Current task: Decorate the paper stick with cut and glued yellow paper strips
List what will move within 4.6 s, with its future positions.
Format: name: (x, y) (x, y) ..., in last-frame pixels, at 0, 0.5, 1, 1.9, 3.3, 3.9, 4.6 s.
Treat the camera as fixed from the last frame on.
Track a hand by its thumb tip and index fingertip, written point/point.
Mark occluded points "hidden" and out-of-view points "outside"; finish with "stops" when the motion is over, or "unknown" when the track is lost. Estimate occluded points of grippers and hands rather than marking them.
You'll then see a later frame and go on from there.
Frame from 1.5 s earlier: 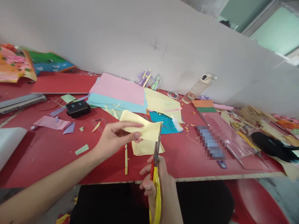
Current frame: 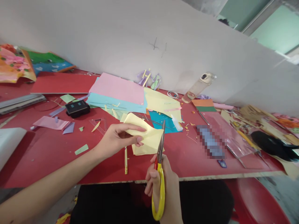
scissors with yellow and red handles: (159, 164) (187, 159) (171, 155) (153, 176) (151, 173) stops
folded yellow paper piece: (146, 133) (154, 140) (140, 164) (143, 142) (143, 142) stops
left hand: (143, 139)/(145, 132) (146, 149)/(157, 136) (147, 158)/(156, 151) (142, 137)/(146, 121) (144, 138)/(146, 122) (143, 140)/(147, 122) (144, 141)/(149, 122)
right hand: (150, 165)/(152, 163) (166, 149)/(173, 150) (158, 151)/(161, 149) (147, 197)/(143, 172) (143, 187)/(141, 170) (141, 185)/(140, 169) (142, 176)/(138, 168)

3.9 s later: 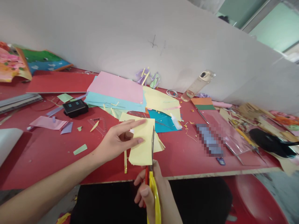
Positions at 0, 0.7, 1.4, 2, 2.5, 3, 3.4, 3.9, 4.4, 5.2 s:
scissors with yellow and red handles: (151, 172) (152, 171) (152, 171) (153, 170) (154, 169) (153, 168) (154, 168) (156, 166) (174, 151) (178, 143)
folded yellow paper piece: (143, 142) (143, 143) (144, 145) (143, 147) (143, 147) (143, 149) (143, 149) (143, 147) (145, 146) (141, 171)
left hand: (142, 139)/(146, 121) (143, 140)/(148, 121) (143, 141)/(148, 122) (144, 142)/(149, 123) (144, 142)/(149, 123) (144, 144)/(149, 124) (144, 144)/(149, 126) (144, 142)/(149, 126) (144, 140)/(151, 127) (145, 159)/(155, 158)
right hand: (140, 185)/(140, 168) (141, 175)/(138, 167) (145, 179)/(142, 168) (144, 181)/(144, 166) (143, 177)/(146, 165) (138, 187)/(146, 165) (143, 180)/(146, 164) (144, 166)/(147, 160) (165, 151)/(169, 148) (178, 147)/(181, 141)

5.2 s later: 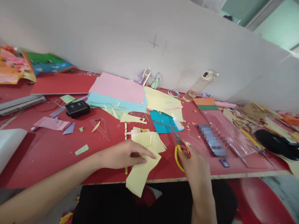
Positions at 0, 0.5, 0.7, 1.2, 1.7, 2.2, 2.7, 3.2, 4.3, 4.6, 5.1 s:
folded yellow paper piece: (142, 172) (143, 165) (147, 165) (164, 142) (167, 151) (153, 163) (148, 162) (145, 159) (151, 144) (152, 143) (153, 143)
small yellow paper sheet: (150, 142) (150, 142) (147, 143) (159, 139) (159, 136) stops
thin paper stick with threads and yellow strips: (111, 111) (111, 111) (111, 111) (111, 111) (113, 108) (134, 126) (138, 133) (137, 133) (136, 129) stops
left hand: (146, 161)/(156, 160) (146, 152)/(155, 153) (138, 129)/(143, 129) (114, 108)/(114, 102) (115, 106)/(114, 103) (135, 126)/(137, 119) (140, 140)/(146, 125) (140, 140)/(145, 125) (139, 131)/(144, 121) (141, 135)/(145, 123) (137, 129)/(144, 121)
right hand: (180, 149)/(183, 142) (151, 150)/(149, 145) (154, 154)/(152, 151) (171, 141)/(169, 141) (174, 147)/(176, 141) (148, 145)/(147, 145) (137, 145)/(137, 143) (140, 148)/(140, 141) (152, 140)/(159, 133) (153, 139)/(162, 133) (156, 140)/(166, 133)

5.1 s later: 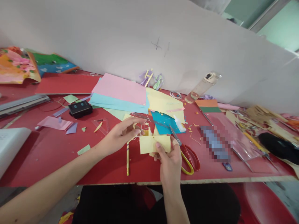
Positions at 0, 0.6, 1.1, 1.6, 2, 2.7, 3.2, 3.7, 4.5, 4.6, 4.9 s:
folded yellow paper piece: (155, 144) (153, 142) (159, 140) (157, 140) (157, 138) (153, 140) (152, 137) (147, 147) (138, 141) stops
thin paper stick with threads and yellow strips: (138, 132) (139, 133) (142, 137) (143, 135) (145, 136) (145, 135) (143, 134) (148, 127) (141, 125) stops
left hand: (139, 130)/(146, 122) (140, 134)/(143, 116) (144, 137)/(146, 136) (143, 137)/(145, 138) (146, 143)/(146, 139) (145, 139)/(146, 135) (142, 135)/(146, 129) (129, 103)/(139, 104) (142, 126)/(143, 123) (141, 126)/(142, 124) (139, 125)/(140, 126)
right hand: (158, 141)/(168, 134) (158, 139)/(166, 133) (159, 137)/(166, 129) (161, 135)/(170, 126) (158, 135)/(170, 124) (150, 144)/(148, 138) (151, 140)/(149, 136) (157, 128)/(158, 138) (142, 127)/(142, 131) (142, 128)/(141, 129) (141, 130)/(141, 126)

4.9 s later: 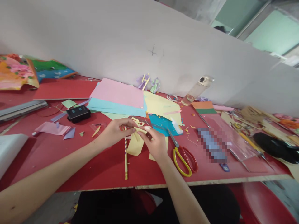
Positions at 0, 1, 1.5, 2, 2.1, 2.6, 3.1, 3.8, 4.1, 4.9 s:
folded yellow paper piece: (136, 142) (133, 148) (133, 149) (133, 149) (133, 149) (136, 150) (133, 149) (133, 146) (133, 146) (131, 146)

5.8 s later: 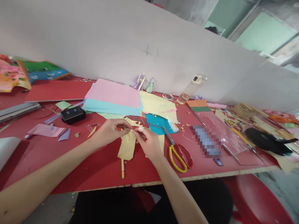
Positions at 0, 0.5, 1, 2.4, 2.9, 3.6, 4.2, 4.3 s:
folded yellow paper piece: (127, 146) (129, 146) (129, 145) (135, 148) (138, 143) (140, 136) (139, 139) (141, 138)
left hand: (130, 129)/(132, 131) (130, 129)/(132, 130) (130, 126)/(133, 129) (131, 130)/(131, 131) (131, 129)/(132, 130) (132, 127)/(135, 129) (131, 124)/(135, 125) (131, 123)/(135, 124)

